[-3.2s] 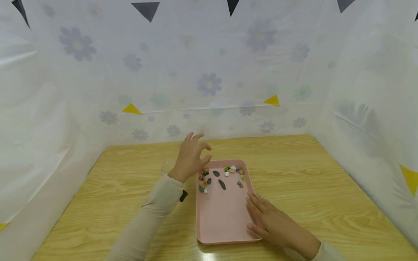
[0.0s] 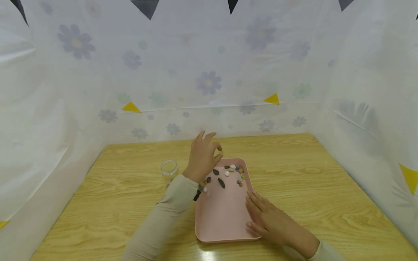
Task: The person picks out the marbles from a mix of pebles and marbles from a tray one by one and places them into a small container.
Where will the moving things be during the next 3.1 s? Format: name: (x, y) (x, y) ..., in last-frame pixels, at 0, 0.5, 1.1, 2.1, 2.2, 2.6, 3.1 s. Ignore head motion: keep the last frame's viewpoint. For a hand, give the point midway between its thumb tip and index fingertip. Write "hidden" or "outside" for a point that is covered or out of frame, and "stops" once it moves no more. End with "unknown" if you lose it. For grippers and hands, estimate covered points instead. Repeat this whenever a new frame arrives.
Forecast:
yellow-green glass marble: (221, 152) (186, 155) (168, 163) hidden hidden hidden hidden
left hand: (223, 153) (188, 156) (170, 164) (169, 163) (169, 163) (176, 159) (210, 155)

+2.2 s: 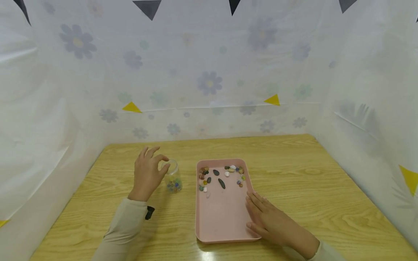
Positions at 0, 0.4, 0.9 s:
left hand: (170, 163) (177, 159) (210, 155)

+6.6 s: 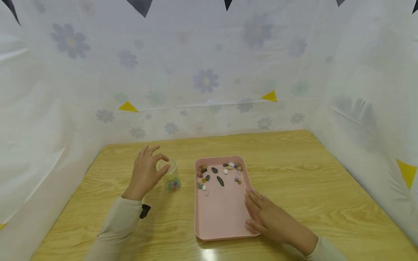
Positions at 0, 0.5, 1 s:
left hand: (171, 164) (198, 152) (230, 152)

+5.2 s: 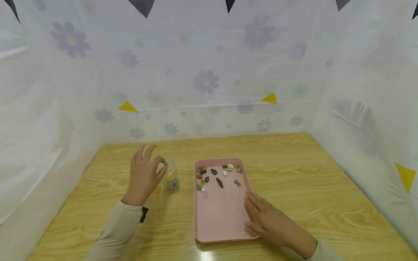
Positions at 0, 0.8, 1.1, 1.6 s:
left hand: (167, 166) (167, 166) (168, 166) (190, 154)

